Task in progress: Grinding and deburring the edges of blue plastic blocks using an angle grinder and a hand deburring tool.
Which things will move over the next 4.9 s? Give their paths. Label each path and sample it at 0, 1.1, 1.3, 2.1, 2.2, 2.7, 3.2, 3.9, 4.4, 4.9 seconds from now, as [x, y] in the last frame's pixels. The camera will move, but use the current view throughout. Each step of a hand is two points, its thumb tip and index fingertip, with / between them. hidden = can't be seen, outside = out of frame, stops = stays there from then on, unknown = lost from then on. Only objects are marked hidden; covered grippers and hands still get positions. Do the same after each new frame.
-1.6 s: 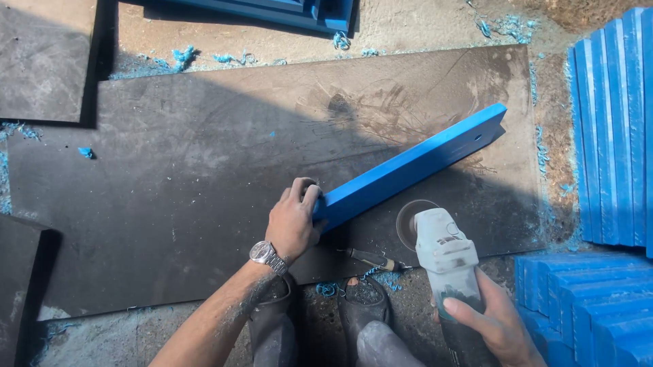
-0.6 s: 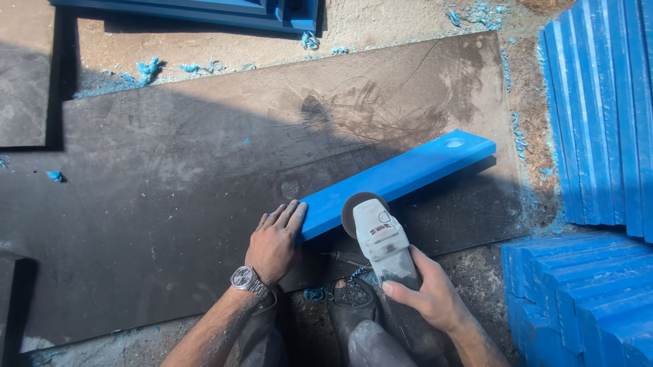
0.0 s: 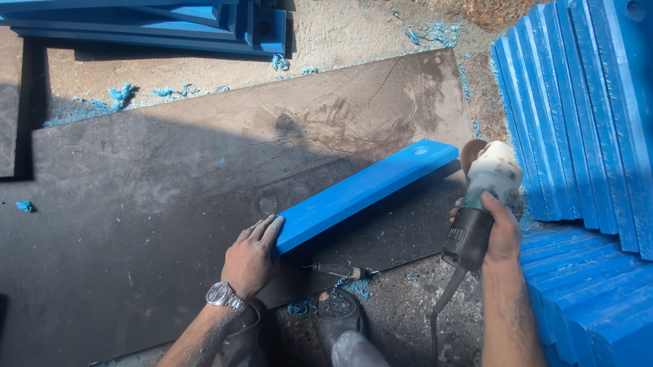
blue plastic block with two holes: [357, 197] [379, 261] [382, 252] [384, 243] [379, 240] [369, 233] [378, 245] [390, 245] [354, 123] [219, 211]
angle grinder: [484, 202] [549, 336] [549, 348] outside outside outside [547, 351] [585, 324] [453, 264] [435, 203]
left hand: [273, 256]/[279, 216] [413, 305]/[430, 281] [407, 290]/[436, 263] [412, 292]/[449, 266] [409, 290]/[447, 263] [412, 294]/[429, 263] [404, 295]/[454, 267] [417, 294]/[461, 263] [291, 168]/[280, 124] [265, 195]/[262, 180]
right hand: [484, 199]/[469, 195] outside/[527, 295] outside/[535, 318] outside/[490, 344] outside/[494, 344] outside/[468, 345] outside/[528, 329] outside/[557, 309] [439, 305]/[476, 255] [416, 240]/[445, 202]

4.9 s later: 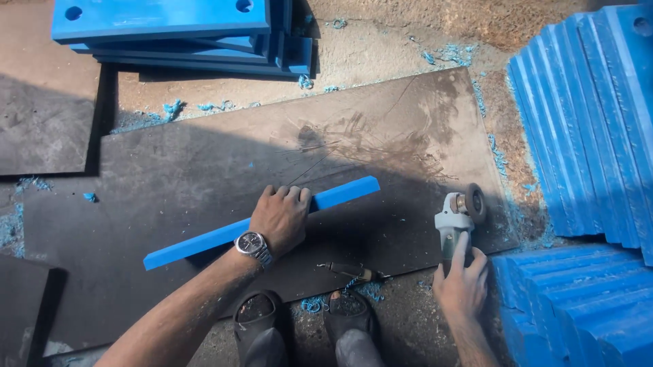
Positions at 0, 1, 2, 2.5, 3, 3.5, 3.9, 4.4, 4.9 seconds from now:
blue plastic block with two holes: [263, 223] [287, 239] [299, 239] [301, 242] [295, 256] [259, 243] outside outside outside
hand deburring tool: [353, 271] [353, 271] [366, 275] [357, 277] [399, 254] [393, 241] [356, 256] [360, 293] outside
left hand: [301, 213]/[300, 200] [239, 265]/[245, 240] [228, 289]/[208, 262] [230, 272]/[212, 254] [258, 288]/[252, 237] [233, 276]/[226, 210] [162, 60]/outside [299, 262]/[300, 243] [320, 265]/[319, 249]
right hand: [437, 267]/[465, 233] [376, 280]/[388, 256] [356, 281]/[367, 271] [348, 282]/[352, 270] [380, 262]/[405, 249] [377, 241]/[380, 228] [343, 263]/[338, 257] [361, 297]/[361, 289] outside

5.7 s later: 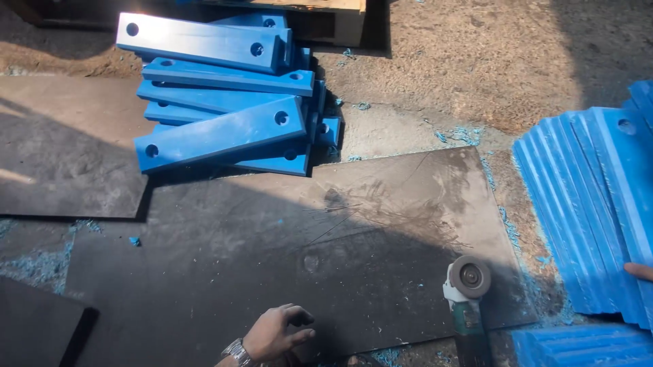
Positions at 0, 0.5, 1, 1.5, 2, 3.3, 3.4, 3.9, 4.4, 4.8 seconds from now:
blue plastic block with two holes: hidden hidden [283, 313] [280, 283] [285, 288] [286, 287] [289, 287] [317, 259] [298, 263] [279, 265]
hand deburring tool: hidden hidden [335, 318] [378, 281] hidden [383, 270] [393, 262] [318, 296] [270, 278] [257, 271]
left hand: [312, 335]/[308, 321] [275, 302]/[287, 292] [204, 321]/[199, 312] [310, 326]/[309, 280] [319, 325]/[320, 273] [314, 323]/[316, 272] [301, 326]/[303, 272] [324, 297]/[310, 250] [273, 311]/[257, 264] [270, 309]/[251, 264]

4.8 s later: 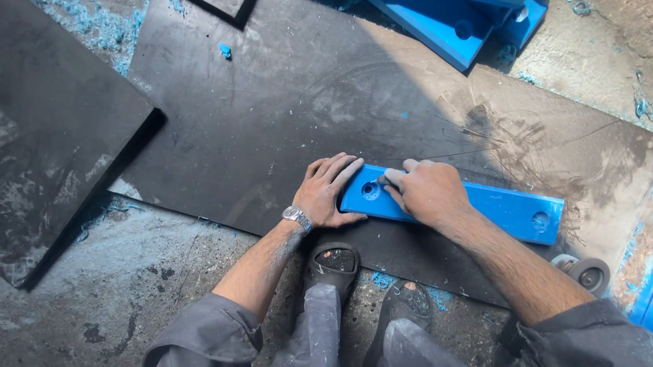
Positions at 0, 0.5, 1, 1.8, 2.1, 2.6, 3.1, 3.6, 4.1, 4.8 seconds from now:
blue plastic block with two holes: [452, 205] [451, 203] [455, 203] [450, 211] [464, 198] [444, 188] [433, 199] [428, 197] stops
angle grinder: [576, 279] [576, 279] [576, 279] [559, 311] [549, 309] [624, 351] [620, 324] [616, 318] [553, 287] [534, 283]
hand deburring tool: [386, 181] hidden hidden [390, 266] stops
left hand: [363, 219]/[359, 159] [361, 217]/[360, 160] [364, 219]/[361, 161] [400, 237]/[437, 194] [410, 216]/[436, 173] [410, 189]/[424, 172] [401, 197]/[413, 182] [398, 194]/[412, 178] stops
right hand: [385, 189]/[393, 181] [365, 218]/[373, 214] [389, 185]/[399, 183] [502, 320]/[545, 328] [503, 306]/[553, 319] outside/[560, 326] [582, 322]/[573, 301] [578, 314]/[572, 292] [501, 297]/[516, 260] [485, 299]/[497, 264]

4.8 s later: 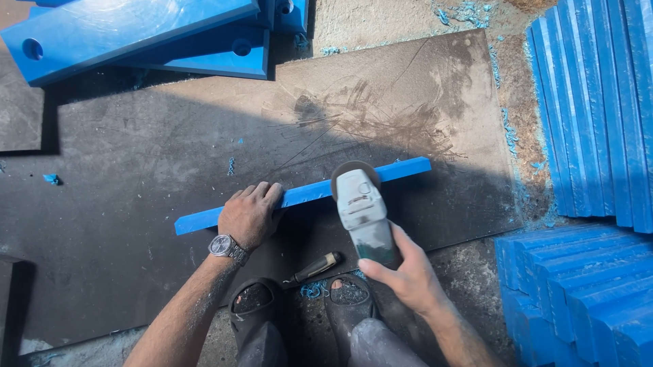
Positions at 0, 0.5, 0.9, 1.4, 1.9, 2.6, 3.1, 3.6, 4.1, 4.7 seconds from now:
blue plastic block with two holes: [304, 195] [304, 195] [306, 193] [355, 186] [370, 179] stops
angle grinder: [369, 230] [401, 228] [403, 227] [377, 232] [412, 225] [386, 235] [335, 252] [255, 266] [244, 271] [252, 273]
left hand: [275, 207]/[278, 190] [274, 206]/[276, 191] [239, 212]/[242, 195] [256, 225]/[263, 201] [265, 225]/[269, 197] [263, 223]/[265, 197] stops
right hand: [368, 262]/[380, 221] [398, 246]/[404, 225] [403, 247]/[402, 225] [394, 246]/[388, 226] [422, 235]/[419, 219] [399, 249]/[398, 230] [354, 265]/[356, 239] [299, 277]/[306, 237] [295, 279]/[299, 243] [309, 286]/[309, 248]

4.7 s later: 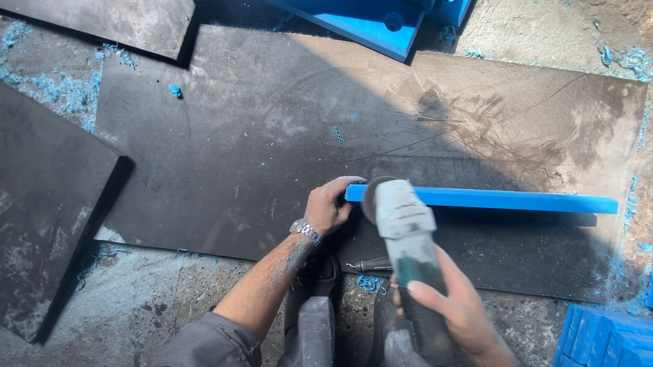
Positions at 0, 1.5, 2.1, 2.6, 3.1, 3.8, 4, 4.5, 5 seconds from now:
blue plastic block with two holes: [482, 200] [482, 199] [447, 139] outside outside outside outside outside outside
angle grinder: [413, 257] outside [611, 307] outside outside outside outside outside [578, 362]
left hand: [348, 201]/[360, 179] [376, 203]/[385, 186] [347, 190]/[348, 160] outside outside outside outside outside outside
right hand: [416, 283]/[409, 243] outside/[635, 261] [606, 328]/[579, 291] outside outside outside/[614, 365] outside/[628, 366] outside/[603, 366] outside/[576, 353]

